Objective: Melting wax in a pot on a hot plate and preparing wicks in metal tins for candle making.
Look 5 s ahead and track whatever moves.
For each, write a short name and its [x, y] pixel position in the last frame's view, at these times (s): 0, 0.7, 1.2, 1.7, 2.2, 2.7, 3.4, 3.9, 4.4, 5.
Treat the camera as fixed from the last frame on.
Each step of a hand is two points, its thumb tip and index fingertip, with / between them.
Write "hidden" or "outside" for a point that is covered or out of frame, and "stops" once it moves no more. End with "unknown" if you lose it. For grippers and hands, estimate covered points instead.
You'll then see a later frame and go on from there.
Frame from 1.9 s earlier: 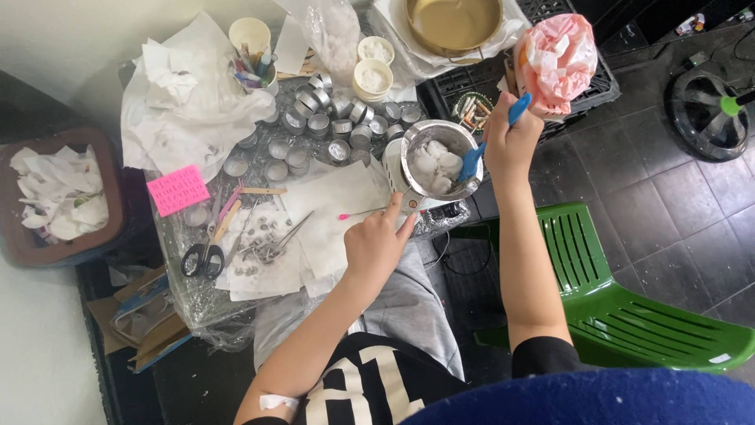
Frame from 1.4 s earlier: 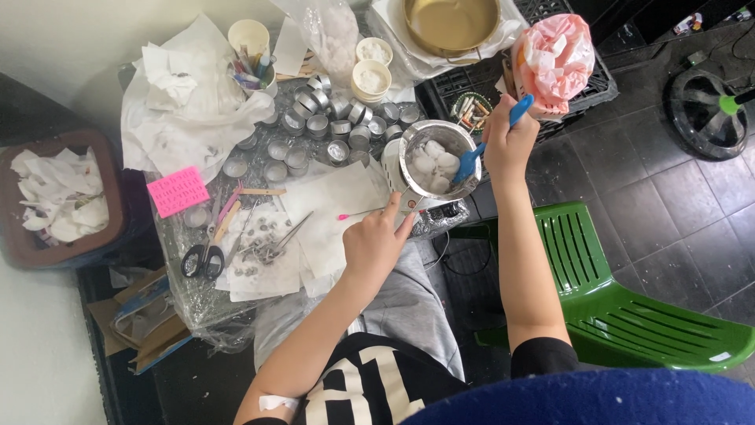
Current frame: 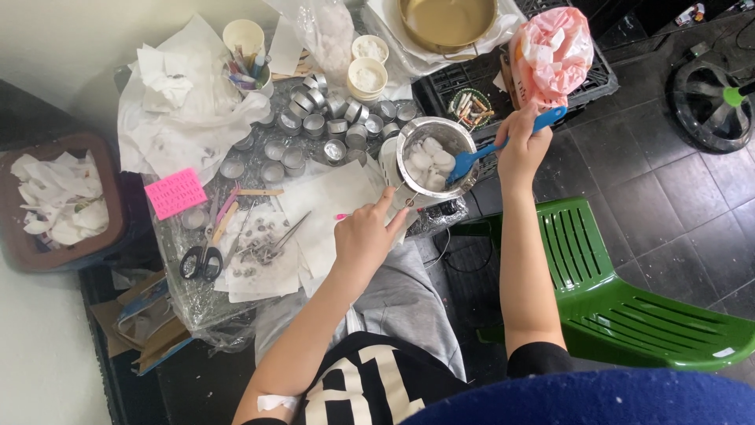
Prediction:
blue silicone spatula: [495, 146] [502, 146] [490, 151] [500, 149] [504, 150] [510, 154] [511, 162] [514, 160] [499, 156] [511, 161]
right hand: [533, 105]/[511, 139] [528, 102]/[508, 133] [504, 119]/[492, 144] [536, 107]/[518, 138] [551, 115]/[530, 141] [561, 126]/[539, 147] [570, 143]/[544, 157] [576, 138]/[548, 156] [521, 135]/[507, 156] [568, 138]/[542, 157]

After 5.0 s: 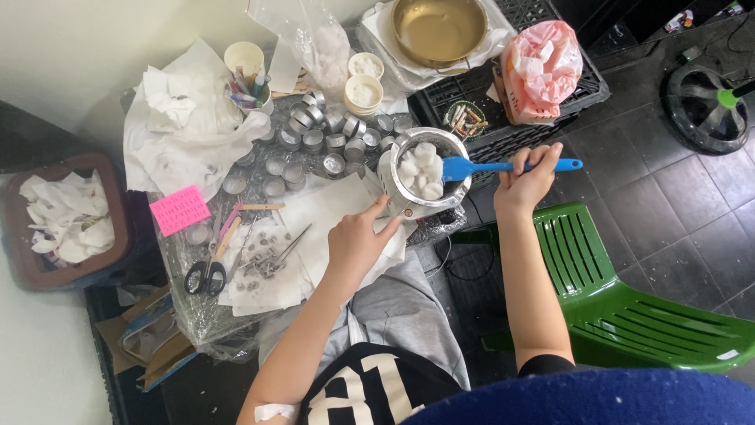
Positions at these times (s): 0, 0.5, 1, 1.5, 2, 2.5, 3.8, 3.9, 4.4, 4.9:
blue silicone spatula: [505, 166] [500, 169] [503, 163] [484, 178] [477, 181] [509, 174] [477, 169] [463, 170] [504, 176] [501, 167]
right hand: [560, 143]/[535, 163] [559, 157]/[536, 169] [570, 150]/[541, 163] [548, 165]/[516, 179] [514, 161]/[498, 181] [581, 159]/[547, 171] [513, 149]/[496, 167] [499, 145]/[485, 164] [548, 165]/[522, 177] [546, 146]/[525, 162]

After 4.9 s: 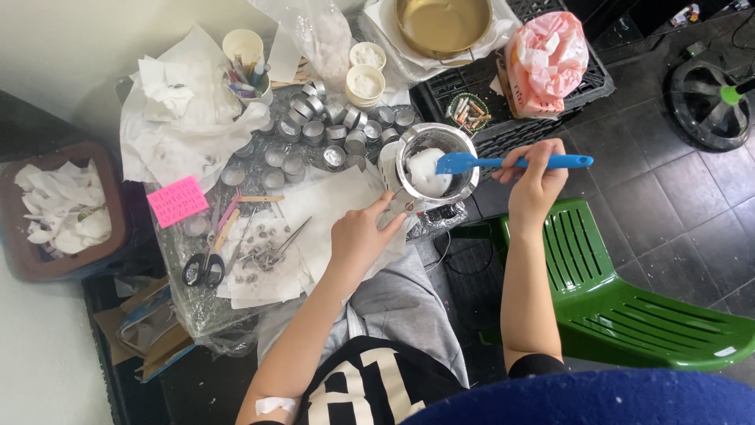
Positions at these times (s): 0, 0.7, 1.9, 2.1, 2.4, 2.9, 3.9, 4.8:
blue silicone spatula: [506, 163] [504, 159] [504, 157] [495, 161] [492, 147] [491, 152] [486, 144] [509, 145]
right hand: [553, 142]/[531, 158] [518, 144]/[516, 148] [545, 142]/[522, 143] [533, 152]/[509, 151] [510, 132]/[499, 134] [500, 138]/[505, 134] [483, 145]/[489, 136] [515, 131]/[525, 130]

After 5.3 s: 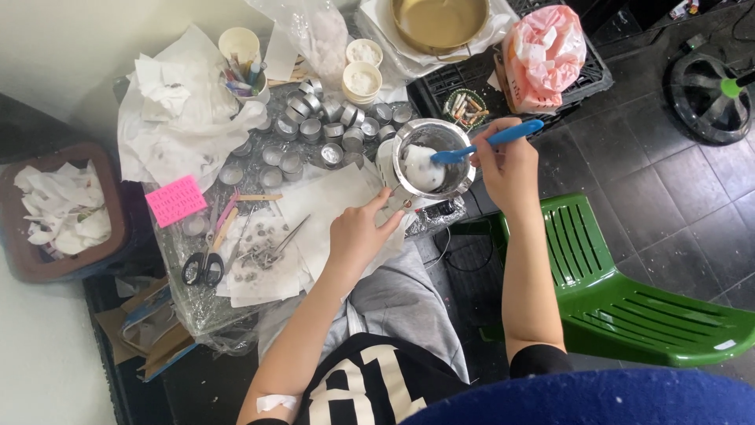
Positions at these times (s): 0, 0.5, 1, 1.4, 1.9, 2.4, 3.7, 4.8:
blue silicone spatula: [483, 144] [479, 143] [477, 149] [502, 150] [483, 150] [466, 139] [461, 141] [448, 136]
right hand: [476, 140]/[485, 135] [484, 126]/[491, 124] [477, 134]/[486, 129] [508, 131]/[515, 131] [483, 142]/[497, 135] [463, 128]/[475, 115] [459, 128]/[465, 121] [438, 130]/[446, 122]

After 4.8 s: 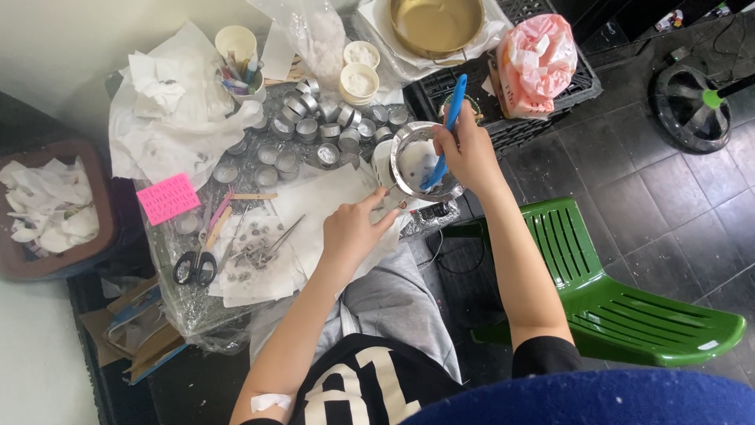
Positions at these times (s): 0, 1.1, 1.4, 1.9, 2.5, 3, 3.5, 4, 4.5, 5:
blue silicone spatula: [447, 133] [458, 142] [471, 138] [467, 147] [459, 147] [449, 143] [488, 146] [476, 154] [474, 159] [503, 148]
right hand: [437, 127]/[446, 119] [451, 137]/[457, 128] [470, 124]/[475, 121] [470, 136]/[472, 132] [456, 139]/[461, 135] [442, 140]/[446, 135] [494, 131]/[493, 130] [481, 147]/[477, 146] [479, 147]/[479, 144] [507, 141]/[512, 131]

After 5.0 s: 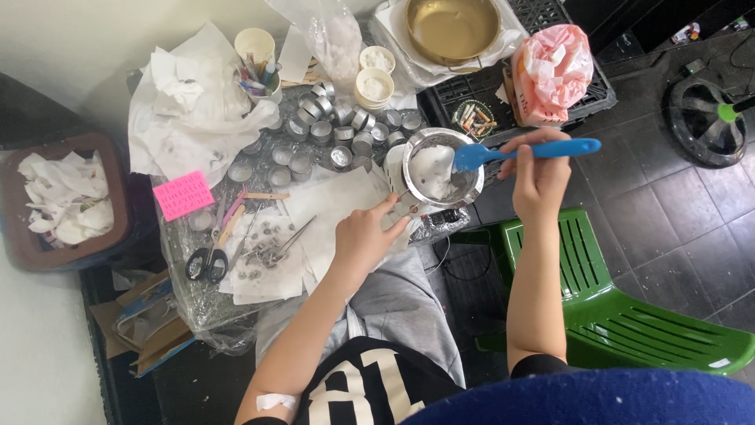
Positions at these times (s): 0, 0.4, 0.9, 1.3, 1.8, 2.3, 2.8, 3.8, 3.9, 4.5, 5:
blue silicone spatula: [517, 153] [505, 162] [519, 162] [507, 142] [518, 131] [518, 134] [520, 140] [517, 144] [514, 144] [510, 138] [482, 113]
right hand: [521, 146]/[526, 137] [515, 152]/[520, 147] [535, 151]/[537, 150] [515, 129]/[519, 130] [526, 116]/[528, 115] [527, 120]/[528, 120] [530, 127]/[532, 131] [530, 133]/[537, 133] [529, 132]/[536, 131] [519, 124]/[521, 125] [486, 99]/[488, 96]

